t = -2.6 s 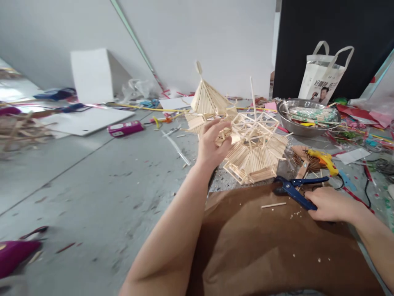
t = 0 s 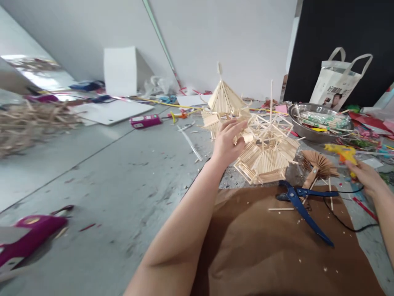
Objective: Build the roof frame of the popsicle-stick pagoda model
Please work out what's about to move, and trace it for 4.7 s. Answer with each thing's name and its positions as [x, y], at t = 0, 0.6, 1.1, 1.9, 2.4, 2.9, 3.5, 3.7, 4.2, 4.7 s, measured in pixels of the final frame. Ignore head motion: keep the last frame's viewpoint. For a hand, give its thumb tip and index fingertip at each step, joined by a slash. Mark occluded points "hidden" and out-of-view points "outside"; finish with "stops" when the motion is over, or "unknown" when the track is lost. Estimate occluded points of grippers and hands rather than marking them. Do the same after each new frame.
yellow hot glue gun: hidden [300, 125] [280, 126] [273, 129] [274, 130] [279, 131] [286, 130] [288, 130] [288, 132] [298, 132]
left hand: [239, 139]/[249, 124] [238, 138]/[248, 123] [239, 139]/[249, 123] [239, 139]/[249, 122] [239, 139]/[249, 122] [239, 139]/[249, 124] [242, 136]/[247, 123] [246, 132]/[248, 127] [245, 130]/[248, 129] [245, 129]/[248, 130]

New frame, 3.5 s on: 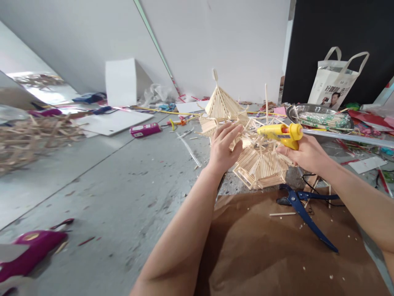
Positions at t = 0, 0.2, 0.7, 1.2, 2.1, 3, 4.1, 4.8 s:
yellow hot glue gun: [283, 133] [285, 133] [285, 135] [296, 135] [347, 143] [327, 138] [335, 144] [335, 144]
left hand: [239, 141]/[244, 127] [243, 137]/[244, 131] stops
right hand: [276, 148]/[282, 150] [278, 147]/[282, 148] [278, 149]/[286, 153] [286, 151]/[292, 154] [344, 157]/[332, 156] [322, 153]/[316, 156] [328, 158]/[320, 161] [328, 158]/[320, 160]

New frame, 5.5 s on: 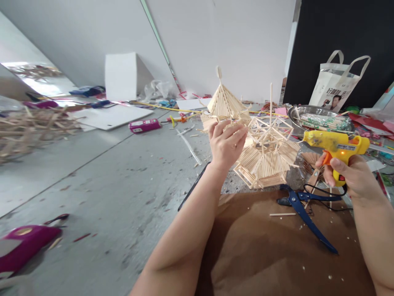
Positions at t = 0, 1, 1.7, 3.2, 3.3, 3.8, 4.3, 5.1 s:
yellow hot glue gun: [337, 146] [337, 146] [336, 146] [320, 151] [316, 150] [322, 150] stops
right hand: [332, 160]/[322, 162] [330, 160]/[320, 162] [330, 160]/[321, 162] [311, 164]/[308, 166] [306, 164]/[304, 164] [314, 164]/[310, 167] stops

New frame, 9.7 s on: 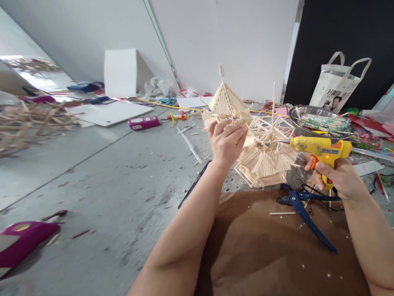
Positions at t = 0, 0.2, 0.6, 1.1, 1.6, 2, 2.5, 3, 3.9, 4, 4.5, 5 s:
yellow hot glue gun: [323, 150] [323, 151] [323, 151] [310, 133] [279, 120] [279, 118] [279, 116] [277, 116] [278, 115] [279, 115] [279, 117] [280, 126]
right hand: [314, 163]/[310, 164] [315, 163]/[310, 165] [315, 163]/[309, 165] [299, 148]/[299, 151] [271, 135]/[272, 130] [270, 135]/[278, 132] [273, 131]/[275, 130] [269, 133]/[276, 129] [270, 130]/[274, 126] [271, 130]/[275, 127] [271, 132]/[278, 131] [273, 141]/[281, 142]

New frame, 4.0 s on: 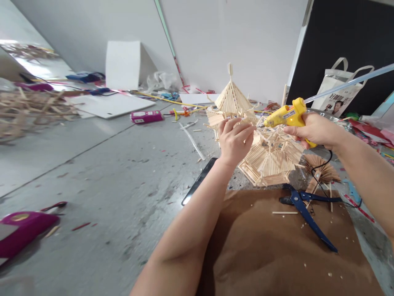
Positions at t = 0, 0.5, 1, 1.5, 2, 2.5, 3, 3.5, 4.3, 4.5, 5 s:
yellow hot glue gun: [288, 116] [288, 117] [288, 126] [280, 133] [292, 135] [334, 152] [340, 152] [342, 152] [340, 152] stops
right hand: [280, 130]/[283, 127] [280, 131]/[285, 131] [281, 141]/[287, 142] [280, 145]/[282, 139] [289, 147]/[295, 142] [321, 165]/[320, 163] [326, 165]/[325, 165] stops

